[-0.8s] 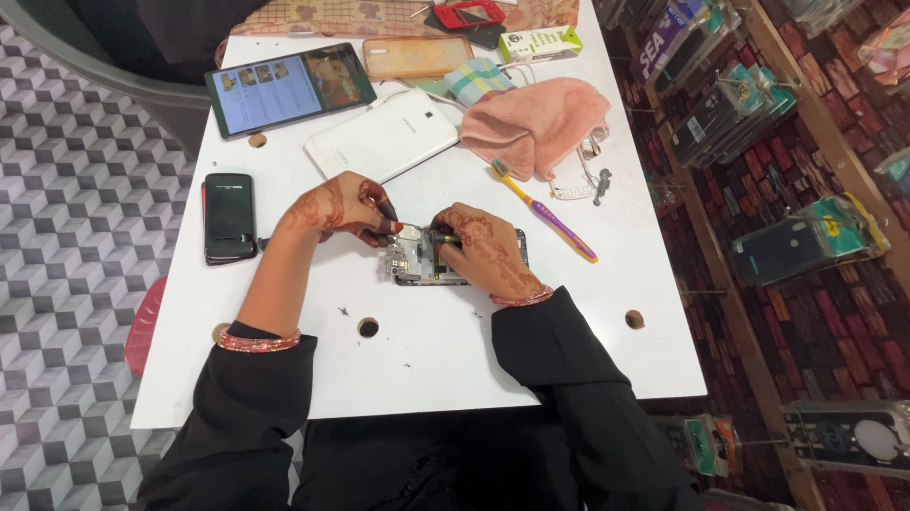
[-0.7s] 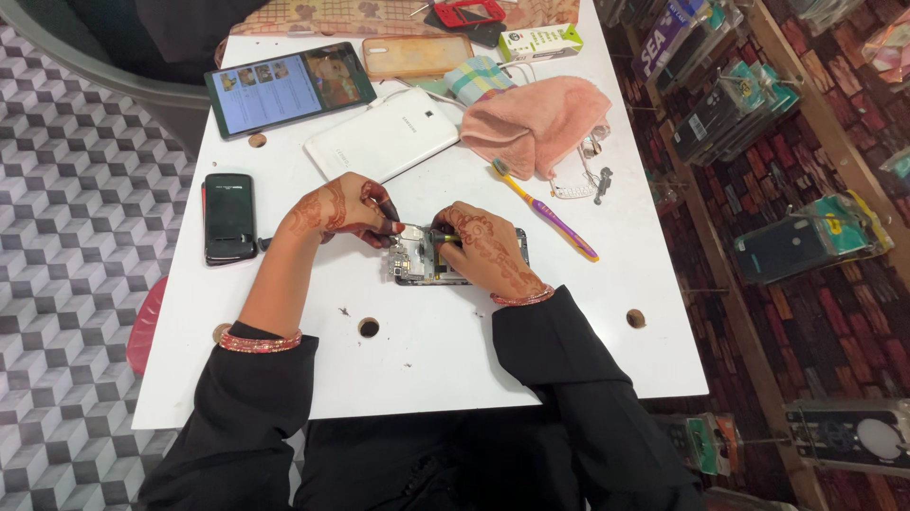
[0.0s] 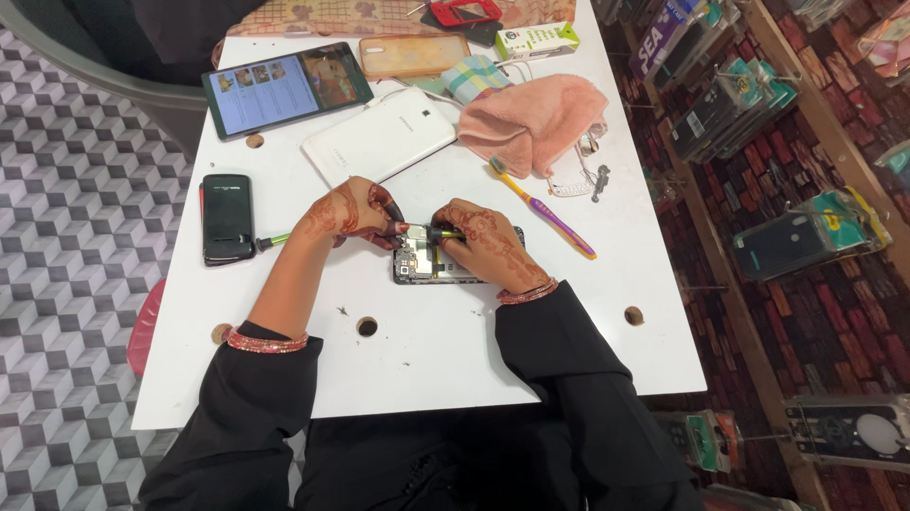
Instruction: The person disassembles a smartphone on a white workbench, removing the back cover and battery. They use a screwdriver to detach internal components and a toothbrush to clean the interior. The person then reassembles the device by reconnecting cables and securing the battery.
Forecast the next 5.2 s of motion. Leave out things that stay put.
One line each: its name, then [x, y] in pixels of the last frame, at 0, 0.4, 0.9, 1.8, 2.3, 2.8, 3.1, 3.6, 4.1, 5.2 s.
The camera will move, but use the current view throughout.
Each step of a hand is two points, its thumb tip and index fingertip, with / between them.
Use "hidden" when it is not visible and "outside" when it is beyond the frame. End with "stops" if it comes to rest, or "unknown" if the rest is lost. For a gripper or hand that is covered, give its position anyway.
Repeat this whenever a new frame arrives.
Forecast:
left hand: [406, 228]/[399, 224] [410, 228]/[399, 225] [404, 236]/[377, 225] [393, 249]/[381, 230] [398, 252]/[383, 241] [401, 251]/[383, 239] [400, 254]/[380, 237] [405, 256]/[381, 228] stops
right hand: [443, 242]/[436, 226] [443, 242]/[436, 227] [441, 243]/[436, 227] [442, 243]/[437, 225] [443, 244]/[437, 226] [442, 243]/[437, 225] [444, 244]/[437, 227] [443, 249]/[429, 234] [445, 251]/[435, 237] [437, 258]/[431, 247]

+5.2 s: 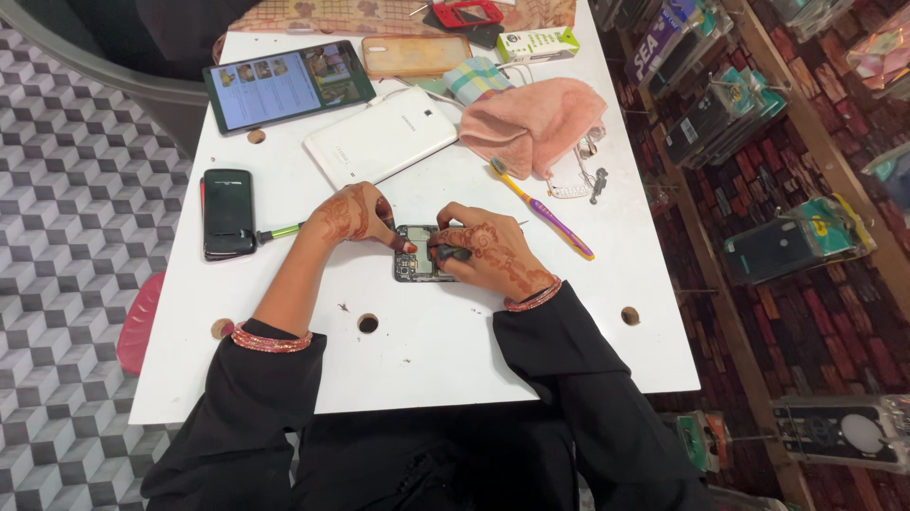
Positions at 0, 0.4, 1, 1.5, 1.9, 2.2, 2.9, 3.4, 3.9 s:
green and black precision screwdriver: [458, 251] [458, 250] [468, 246] [465, 246] [462, 250] [461, 249] [464, 236] [498, 216] [494, 226]
left hand: [406, 255]/[382, 227] [412, 247]/[396, 213] [418, 241]/[401, 216] [422, 238]/[400, 212] [418, 243]/[398, 219] stops
right hand: [440, 258]/[434, 247] [444, 260]/[435, 245] [461, 258]/[448, 201] [447, 259]/[442, 244] [444, 261]/[440, 246] [449, 260]/[442, 249] [458, 247]/[448, 233] [491, 230]/[475, 213] [483, 251]/[471, 227]

